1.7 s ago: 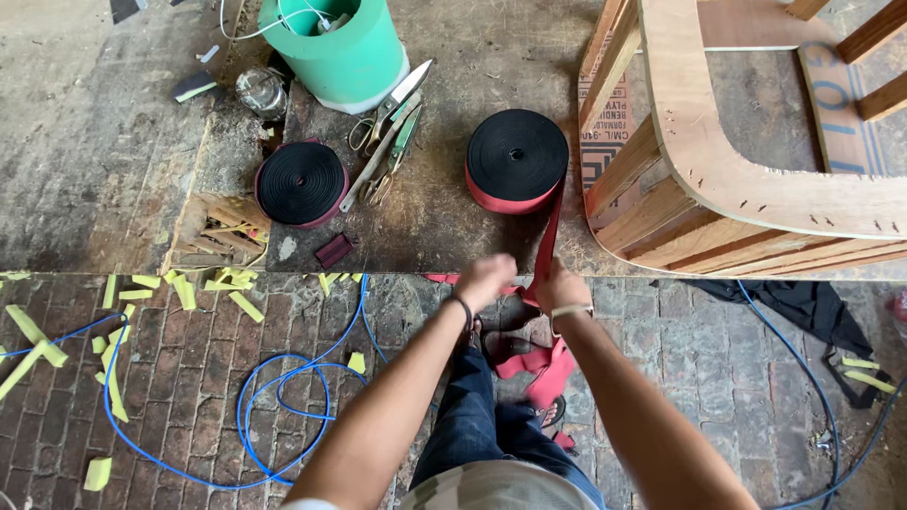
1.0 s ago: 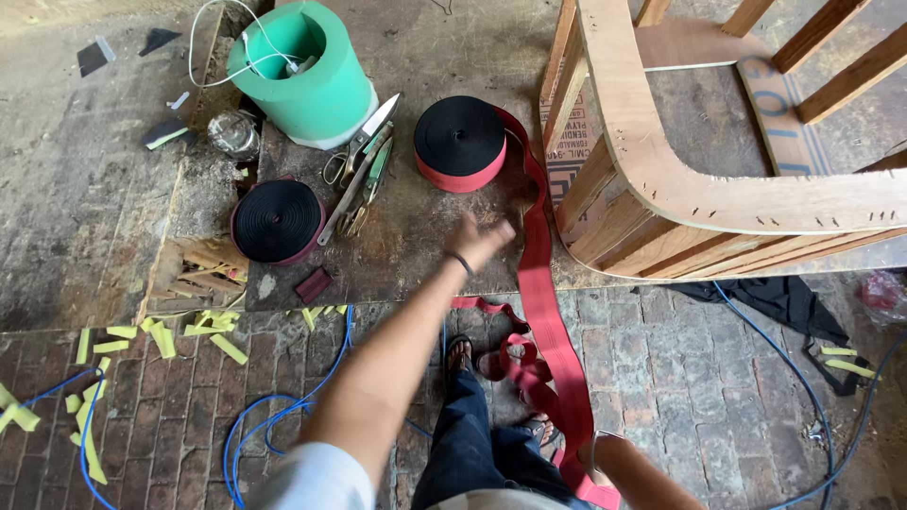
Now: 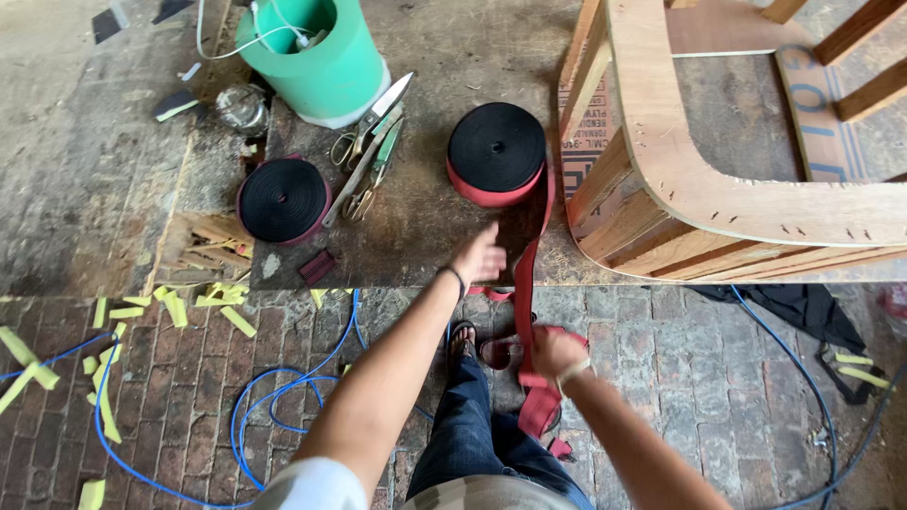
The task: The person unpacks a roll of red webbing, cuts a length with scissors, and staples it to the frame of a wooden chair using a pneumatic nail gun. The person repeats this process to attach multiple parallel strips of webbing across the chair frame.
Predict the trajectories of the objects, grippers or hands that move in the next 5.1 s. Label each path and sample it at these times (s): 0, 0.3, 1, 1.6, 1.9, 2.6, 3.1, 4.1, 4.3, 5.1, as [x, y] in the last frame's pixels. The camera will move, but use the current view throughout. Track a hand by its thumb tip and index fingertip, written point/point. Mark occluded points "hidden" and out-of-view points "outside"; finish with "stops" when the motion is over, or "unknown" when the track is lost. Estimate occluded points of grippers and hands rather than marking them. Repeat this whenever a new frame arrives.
roll of red webbing with black sides: [496, 152] [516, 113] [511, 91] [511, 177] [519, 173] [529, 186] [518, 175] [524, 189] [523, 183] [530, 181]
red webbing strap: [529, 333] [573, 317] [571, 265] [597, 344] [575, 274] [577, 295] [556, 298] [570, 276] [567, 312] [554, 332]
left hand: [494, 225]/[499, 240] [373, 28]/outside [549, 254]/[547, 243] [496, 198]/[488, 212] [512, 219]/[509, 237] [494, 210]/[502, 230] [523, 207]/[515, 220] [510, 234]/[508, 248] [498, 190]/[503, 205] [513, 209]/[491, 199]
right hand: [537, 341]/[540, 338] [617, 465]/[629, 460] [561, 288]/[593, 281] [642, 445]/[652, 411] [562, 296]/[590, 288] [568, 304]/[591, 296] [551, 284]/[578, 286] [566, 283]/[582, 291] [587, 338]/[594, 341] [536, 230]/[576, 210]

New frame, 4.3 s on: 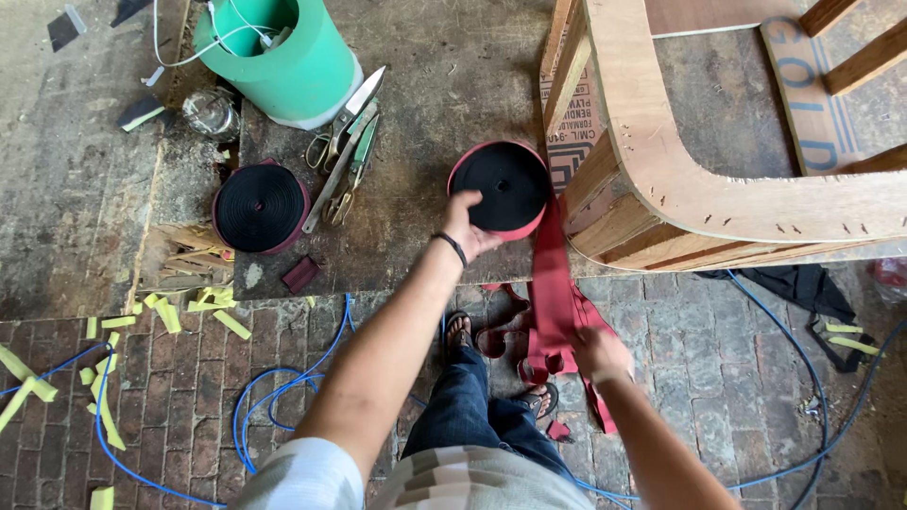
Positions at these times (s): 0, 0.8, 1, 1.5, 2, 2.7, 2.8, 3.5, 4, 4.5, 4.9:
roll of red webbing with black sides: [500, 188] [514, 193] [510, 200] [503, 278] [583, 474] outside outside outside outside stops
red webbing strap: [554, 312] [539, 337] [539, 337] [539, 381] outside outside outside outside outside outside outside
left hand: [477, 192]/[485, 206] [495, 210]/[472, 199] [493, 212]/[466, 202] [481, 281]/[446, 267] [569, 458]/[538, 370] outside/[592, 496] outside/[640, 501] outside outside outside outside
right hand: [575, 336]/[583, 337] [518, 231]/[558, 208] [524, 231]/[557, 215] [539, 296]/[552, 283] [598, 435]/[600, 384] outside/[722, 487] outside/[744, 489] outside outside/[781, 507] outside outside

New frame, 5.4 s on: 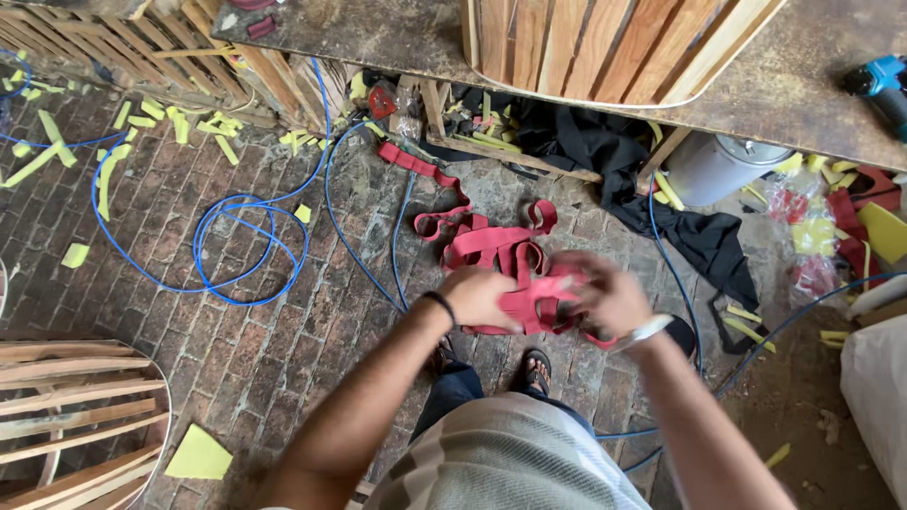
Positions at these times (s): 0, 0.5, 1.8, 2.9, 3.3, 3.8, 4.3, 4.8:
red webbing strap: [531, 295] [544, 277] [473, 285] [512, 261] [506, 277] [530, 259] [554, 228] [560, 253]
left hand: [513, 331]/[505, 299] [472, 314]/[466, 280] [491, 286]/[484, 257] [479, 280]/[484, 238] [505, 286]/[502, 261] [489, 264]/[494, 255] [448, 228]/[448, 241] [497, 292]/[488, 253]
right hand: [577, 293]/[567, 269] [639, 212]/[657, 188] [475, 282]/[476, 241] [524, 245]/[536, 243] [497, 262]/[509, 257] [552, 220]/[561, 228] [630, 186]/[637, 196] [646, 185]/[645, 187]

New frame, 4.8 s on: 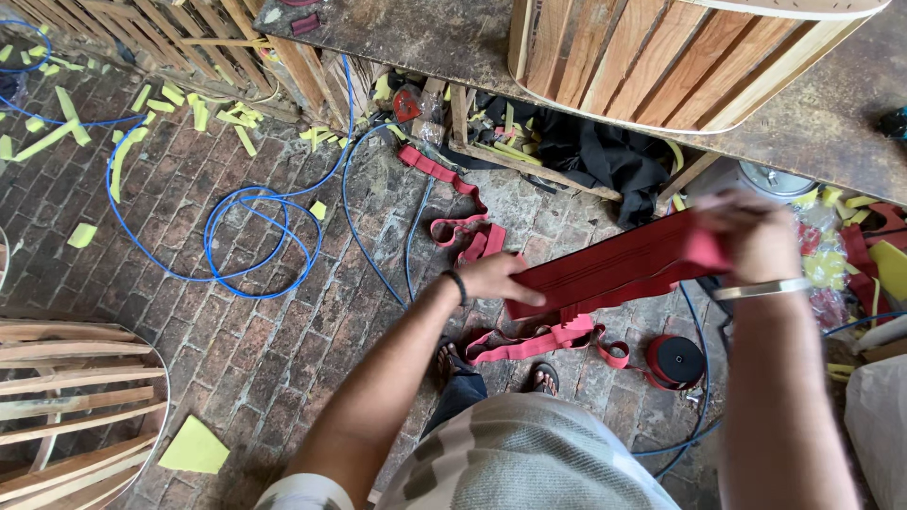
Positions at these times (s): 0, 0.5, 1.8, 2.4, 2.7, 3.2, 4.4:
red webbing strap: [609, 269] [549, 285] [577, 265] [571, 248] [511, 285] [548, 264] [589, 269]
left hand: [539, 305]/[525, 265] [529, 271]/[527, 259] [485, 296]/[460, 293] [484, 265]/[468, 245] [523, 246]/[502, 255] [496, 282]/[488, 243] [517, 254]/[534, 280]
right hand: [710, 208]/[707, 210] [566, 258]/[577, 257] [680, 230]/[692, 229] [698, 202]/[710, 203] [530, 263]/[526, 225] [579, 236]/[592, 245] [636, 236]/[630, 238]

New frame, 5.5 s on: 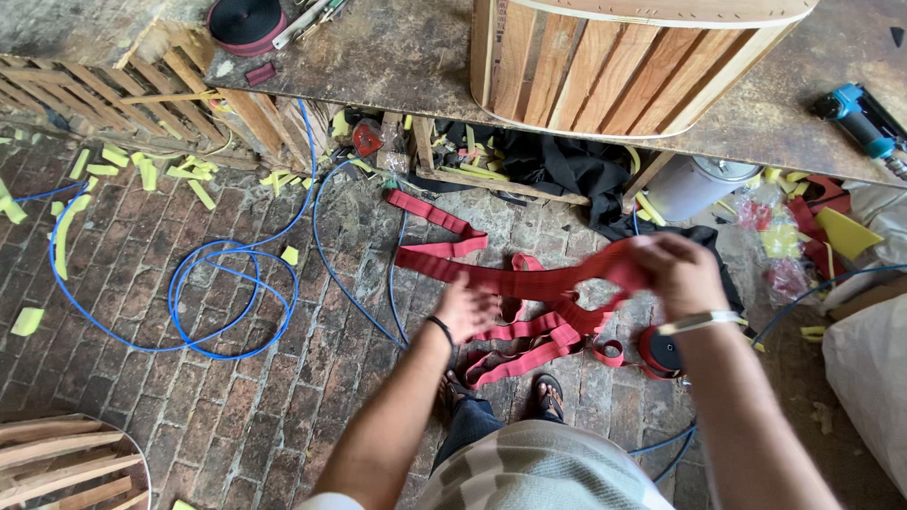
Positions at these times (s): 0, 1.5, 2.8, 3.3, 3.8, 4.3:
red webbing strap: [553, 280] [526, 274] [482, 266] [482, 269] [533, 228] [553, 225]
left hand: [460, 269]/[485, 292] [504, 229]/[515, 222] [426, 201]/[433, 186] [370, 190]/[385, 188] [497, 211]/[505, 204] [523, 131]/[525, 121]
right hand: [647, 247]/[638, 246] [533, 266]/[545, 231] [561, 301]/[567, 267] [562, 303]/[570, 290] [513, 255]/[520, 240] [569, 307]/[571, 302]

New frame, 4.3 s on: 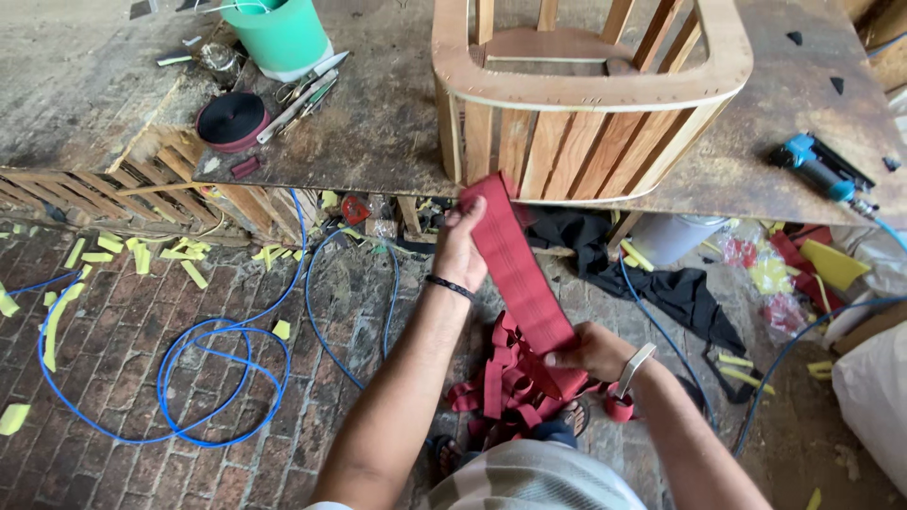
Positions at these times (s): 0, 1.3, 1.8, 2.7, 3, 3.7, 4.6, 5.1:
red webbing strap: [522, 283] [720, 127] [768, 108] [627, 76] [646, 86] [661, 69] [662, 59] [662, 54]
blue pneumatic nail gun: [819, 167] [819, 167] [819, 167] [802, 44] outside outside outside outside
left hand: [480, 199]/[483, 190] [735, 101]/[746, 82] [790, 64]/[790, 56] outside outside outside outside outside
right hand: [549, 363]/[553, 357] [740, 125]/[748, 107] [803, 99]/[801, 91] [778, 64]/[781, 70] outside outside outside outside

